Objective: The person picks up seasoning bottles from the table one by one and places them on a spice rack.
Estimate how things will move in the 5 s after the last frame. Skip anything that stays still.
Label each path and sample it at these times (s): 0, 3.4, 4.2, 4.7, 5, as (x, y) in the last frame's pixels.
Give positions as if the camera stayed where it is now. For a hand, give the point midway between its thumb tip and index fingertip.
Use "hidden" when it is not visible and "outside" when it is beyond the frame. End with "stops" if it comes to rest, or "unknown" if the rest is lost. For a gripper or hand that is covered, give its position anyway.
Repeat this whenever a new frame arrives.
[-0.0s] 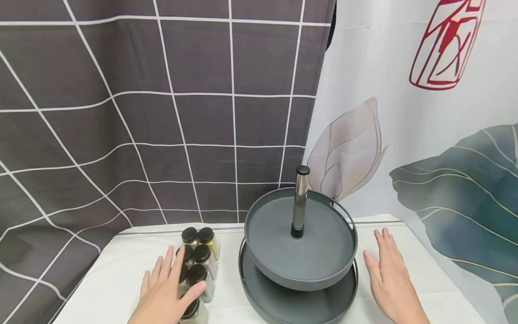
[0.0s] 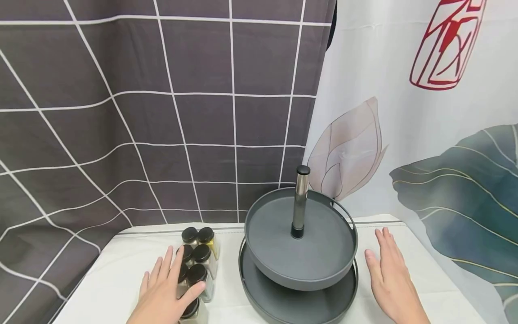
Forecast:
black-lidded jar of orange-red spice: hidden (168, 313) (162, 313) (150, 299) (143, 288)
left hand: (195, 266) (175, 320) (175, 315) (158, 302) (151, 290)
right hand: (378, 241) (360, 224) stops

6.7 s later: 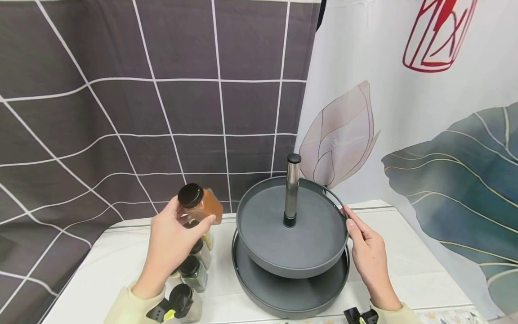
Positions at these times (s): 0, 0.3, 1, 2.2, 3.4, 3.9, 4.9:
black-lidded jar of orange-red spice: (201, 203) (216, 197) (247, 191) (251, 197) stops
left hand: (209, 209) (223, 202) (253, 193) (259, 204) (257, 197) (234, 201) (179, 248)

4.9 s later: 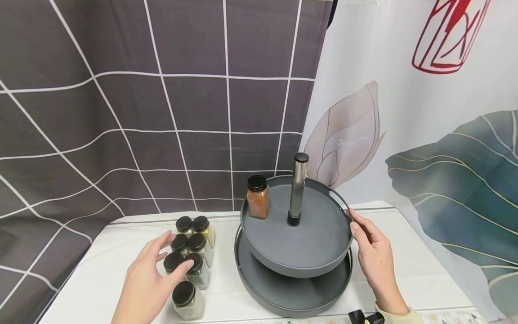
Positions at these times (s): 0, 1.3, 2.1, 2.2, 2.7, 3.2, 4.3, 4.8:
black-lidded jar of grey-green spice: (189, 301) (189, 301) (190, 300) (191, 300) (190, 300) (190, 300) (191, 296) (193, 288)
left hand: (183, 246) (188, 289) (192, 298) (192, 299) (192, 304) (192, 303) (193, 298) (193, 286)

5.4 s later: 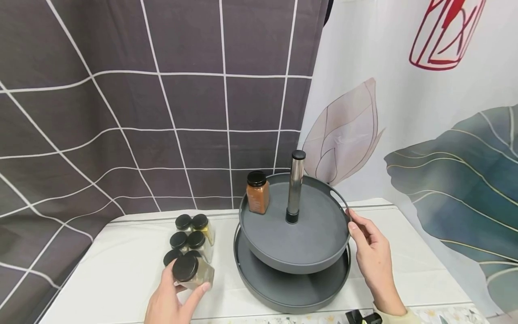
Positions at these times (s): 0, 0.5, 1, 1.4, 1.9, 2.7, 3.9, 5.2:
black-lidded jar of grey-green spice: (193, 272) (197, 258) (202, 248) (209, 237) (215, 229) (231, 211) (251, 209) (255, 211)
left hand: (197, 271) (201, 259) (206, 248) (214, 237) (221, 228) (237, 213) (255, 210) (260, 213)

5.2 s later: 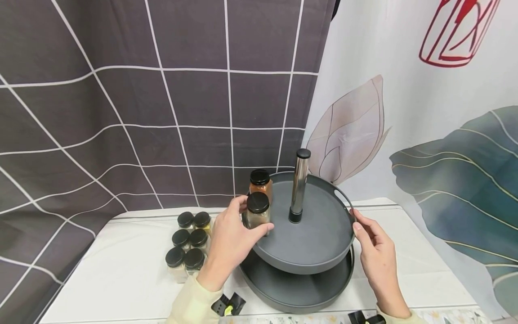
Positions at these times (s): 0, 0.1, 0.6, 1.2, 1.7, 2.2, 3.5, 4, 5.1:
left hand: (263, 212) (263, 212) (263, 211) (260, 208) (234, 210) (208, 218) (169, 246) (172, 255) (178, 265)

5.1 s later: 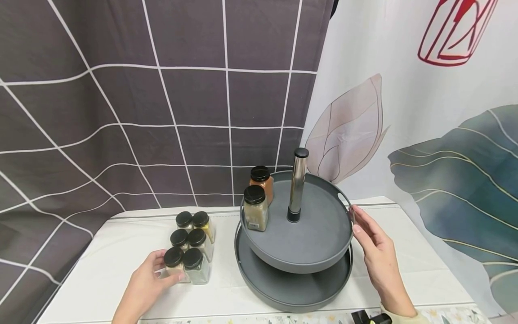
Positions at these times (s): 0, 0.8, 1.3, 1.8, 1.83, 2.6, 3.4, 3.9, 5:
black-lidded jar of cream-colored powder: (176, 264) (176, 264) (175, 265) (174, 265) (174, 265) (172, 267) (162, 261) (162, 260) (164, 244)
left hand: (177, 264) (179, 266) (179, 267) (178, 268) (178, 268) (173, 268) (164, 262) (164, 260) (166, 245)

